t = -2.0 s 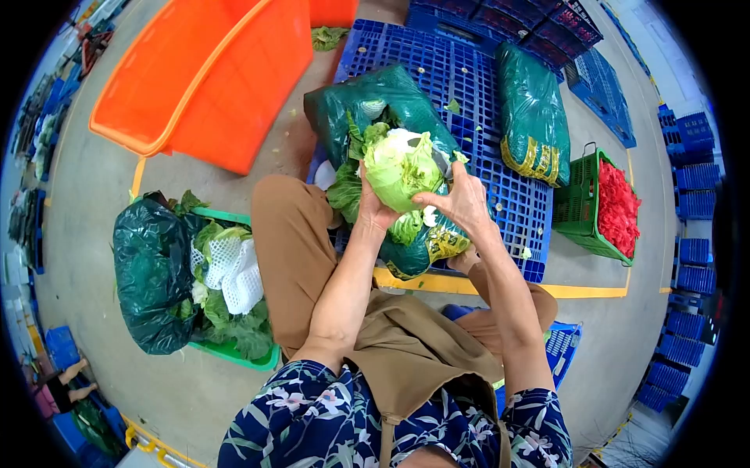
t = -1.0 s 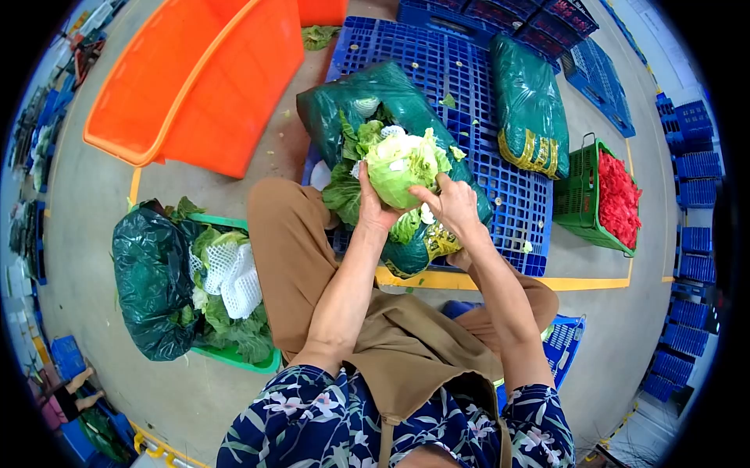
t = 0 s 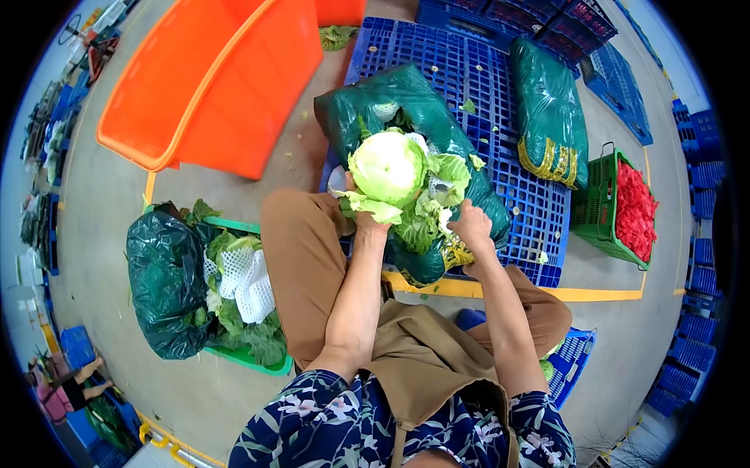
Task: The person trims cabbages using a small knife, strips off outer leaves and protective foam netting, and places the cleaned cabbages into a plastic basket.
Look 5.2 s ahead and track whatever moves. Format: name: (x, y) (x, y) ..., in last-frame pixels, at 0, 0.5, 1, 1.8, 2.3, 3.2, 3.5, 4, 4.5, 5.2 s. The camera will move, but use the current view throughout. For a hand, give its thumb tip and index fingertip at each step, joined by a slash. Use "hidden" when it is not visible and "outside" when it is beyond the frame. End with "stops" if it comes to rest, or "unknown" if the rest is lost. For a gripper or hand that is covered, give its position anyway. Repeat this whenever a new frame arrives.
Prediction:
large pale green cabbage: (387, 167) (415, 178) (426, 189) (414, 177) (401, 177) (453, 225) (485, 224) (499, 225) (487, 220) (440, 241)
small curved knife: (444, 193) (490, 179) (454, 189) (428, 202) (455, 206) (483, 236) (491, 244) (504, 244) (492, 234) (478, 222)
pale outer cabbage leaves: hidden hidden hidden hidden hidden hidden hidden (605, 301) (543, 226) (455, 167)
left hand: (347, 169)/(379, 149) (373, 170)/(407, 157) (391, 170)/(424, 166) (383, 176)/(400, 161) (363, 175)/(395, 159) (448, 187)/(453, 189) (485, 246)/(477, 204) (481, 216)/(475, 195) (440, 176)/(444, 168) (398, 137)/(400, 134)
right hand: (452, 223)/(466, 211) (478, 194)/(491, 200) (430, 210)/(464, 202) (429, 214)/(439, 229) (439, 216)/(449, 228) (494, 229)/(455, 216) (514, 247)/(478, 210) (521, 245)/(490, 212) (515, 237)/(488, 210) (477, 238)/(447, 225)

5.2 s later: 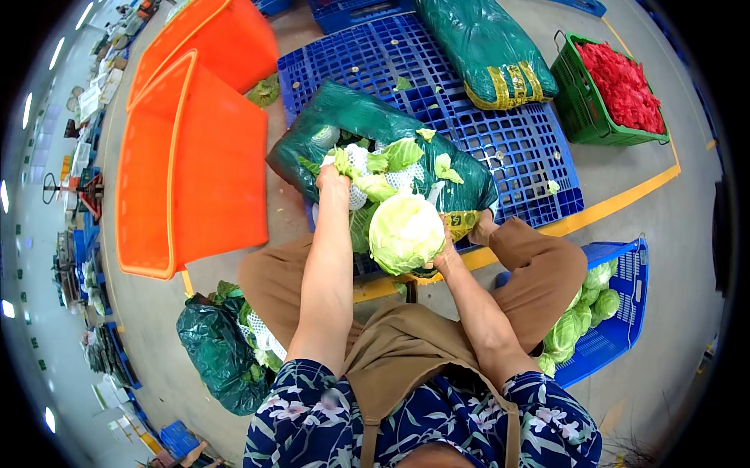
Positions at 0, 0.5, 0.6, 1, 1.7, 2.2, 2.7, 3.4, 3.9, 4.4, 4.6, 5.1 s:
large pale green cabbage: (407, 233) (403, 242) (406, 237) (411, 227) (400, 240) (399, 247) (400, 245) (390, 254) (392, 256) (387, 232) (371, 240) (367, 241)
small curved knife: (436, 197) (433, 201) (437, 201) (442, 197) (433, 202) (429, 204) (429, 205) (417, 213) (418, 209) (432, 202) (422, 208) (392, 228)
pale outer cabbage leaves: (359, 170) (356, 174) (344, 174) stops
left hand: (332, 160)/(333, 155) (332, 155)/(325, 160) (349, 158)/(324, 159) (409, 247)/(404, 212) (352, 188)/(354, 187) (383, 244)/(381, 228) (388, 234)/(381, 212) (365, 212)/(365, 209) (344, 161)/(351, 166) (341, 213)/(381, 210) (332, 229)/(373, 212) (321, 237)/(356, 211)
right hand: (439, 213)/(410, 213) (436, 219)/(409, 219) (439, 216)/(411, 216) (444, 208)/(413, 203) (435, 217)/(404, 215) (428, 217)/(398, 216) (429, 216)/(398, 215) (417, 222)/(390, 226) (419, 223)/(391, 229) (423, 213)/(399, 196) (396, 224)/(391, 205) (407, 238)/(429, 245)

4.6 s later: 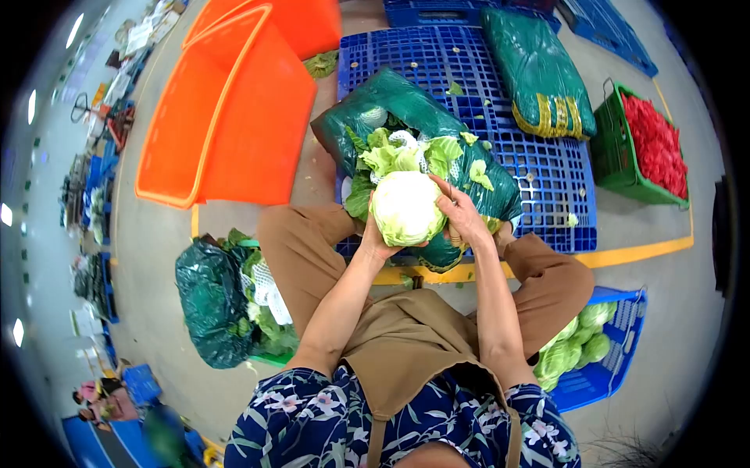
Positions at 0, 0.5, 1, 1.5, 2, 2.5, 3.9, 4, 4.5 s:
large pale green cabbage: (407, 208) (405, 206) (403, 208) (408, 206) (408, 202) (408, 201) (371, 197) (368, 195) (448, 190)
small curved knife: (460, 192) (434, 196) (437, 206) (438, 206) (435, 200) (411, 192) hidden hidden (496, 173)
left hand: (371, 190)/(413, 186) (365, 190)/(401, 178) (366, 191)/(400, 180) (375, 188)/(402, 181) (373, 187)/(401, 180) (374, 188)/(391, 177) (339, 189)/(371, 172) (341, 193)/(372, 176) (391, 168)/(421, 170)
right hand: (437, 195)/(433, 182) (447, 208)/(464, 220) (445, 219)/(461, 233) (443, 216)/(453, 236) (440, 208)/(453, 227) (410, 205)/(442, 217) (425, 174)/(453, 177) (425, 175)/(454, 171) (492, 185)/(464, 180)

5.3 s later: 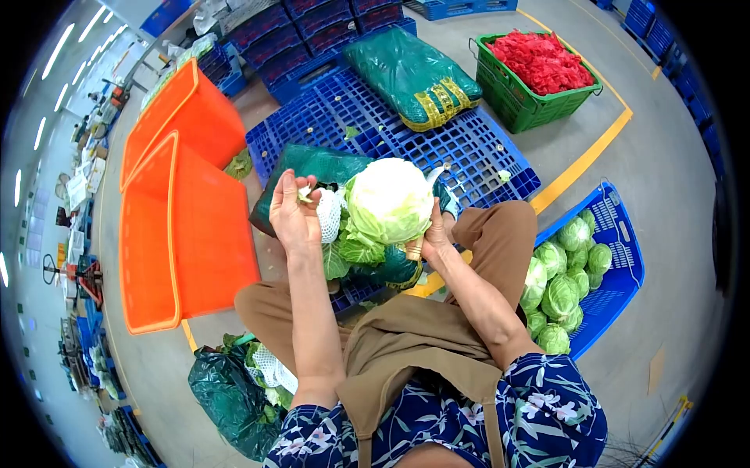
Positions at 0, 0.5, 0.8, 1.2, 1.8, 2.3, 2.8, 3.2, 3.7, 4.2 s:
large pale green cabbage: (390, 201) (463, 169) (585, 233) (579, 296) hidden hidden hidden hidden hidden hidden
small curved knife: (423, 229) (447, 233) (461, 212) (475, 190) (494, 157) (342, 188) hidden hidden hidden (289, 390)
bunch of foam netting and loose leaves: (336, 222) (336, 222) (336, 222) (336, 222) (335, 219) (344, 229) (345, 227) (347, 213) (218, 225) (266, 405)
left hand: (282, 179)/(292, 173) (350, 202)/(349, 197) (345, 227)/(343, 224) (348, 229)/(349, 229) (301, 198)/(300, 195) (335, 205)/(323, 196) (350, 224)/(333, 227) (357, 204)/(353, 202) (227, 232)/(214, 229) (277, 394)/(275, 405)
right hand: (437, 196)/(400, 189) (470, 184)/(439, 169) (596, 255)/(574, 233) (590, 317)/(581, 306) (484, 139)/(479, 136) (350, 202)/(350, 191) (352, 219)/(359, 211) (362, 202)/(355, 203) (258, 207)/(249, 206) (261, 390)/(260, 379)

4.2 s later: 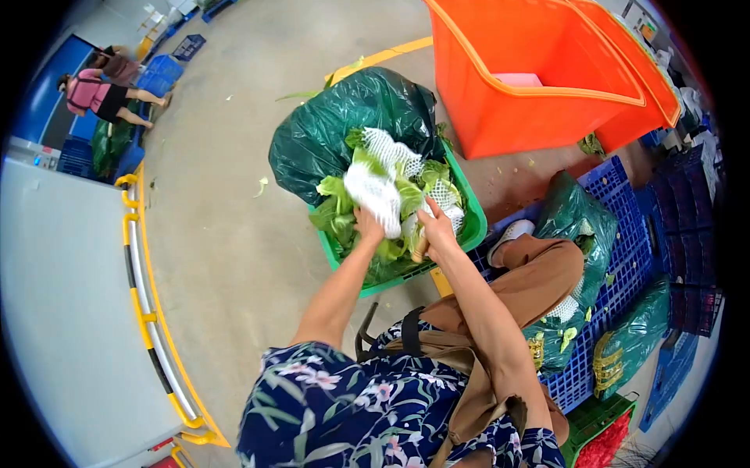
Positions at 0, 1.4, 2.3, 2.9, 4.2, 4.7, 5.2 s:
small curved knife: (420, 246) (591, 361) (565, 330) (555, 322) (581, 311) stops
round green cabbage: hidden (602, 315) (561, 305) (571, 303) (564, 307) (552, 296) (554, 297)
bunch of foam netting and loose leaves: (377, 193) (476, 224) stops
white foam net sleeve: hidden (603, 315) (569, 307) (580, 307) (591, 328) (583, 314) (596, 319)
left hand: (390, 205)/(367, 195) (598, 260)/(601, 257) (576, 305)/(573, 298) (562, 308)/(568, 301) (566, 293)/(571, 286) (537, 264)/(537, 263) (544, 306)/(560, 269)
right hand: (419, 208)/(426, 199) (596, 349)/(592, 342) (560, 321)/(559, 322) (562, 317)/(561, 318) (574, 313)/(575, 302) (571, 305)/(569, 305) (567, 304)/(567, 304)

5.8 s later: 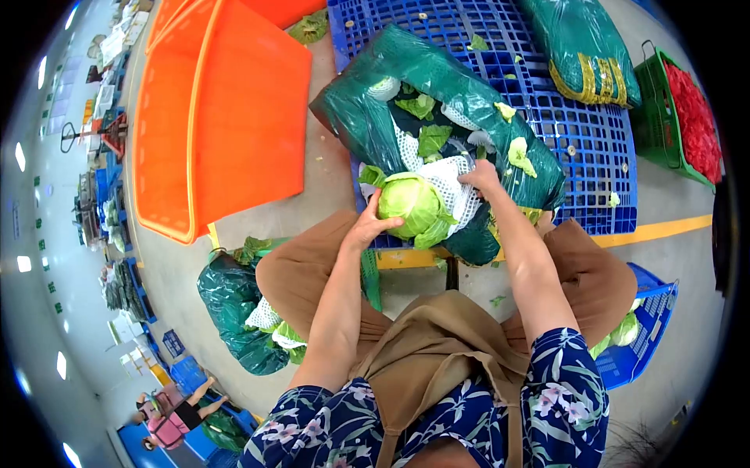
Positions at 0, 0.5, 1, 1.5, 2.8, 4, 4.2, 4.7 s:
small curved knife: (480, 152) (472, 165) (461, 182) hidden (458, 197) (469, 196) (469, 201) (417, 264)
round green cabbage: (414, 206) (420, 210) (418, 216) (419, 216) (412, 215) (394, 229) (395, 239) (385, 223)
white foam net sleeve: (451, 187) (452, 205) (445, 217) stops
left hand: (401, 221)/(385, 190) (428, 223)/(390, 184) (423, 230)/(389, 192) (427, 231)/(392, 192) (404, 220)/(387, 191) (344, 242)/(359, 177) (357, 263)/(366, 186) (345, 226)/(384, 197)
right hand: (462, 179)/(472, 174) (413, 180)/(424, 171) (454, 192)/(463, 186) (450, 208)/(452, 205) (435, 215)/(448, 209) (429, 246)/(438, 207) (426, 258)/(435, 207) (403, 296)/(432, 272)

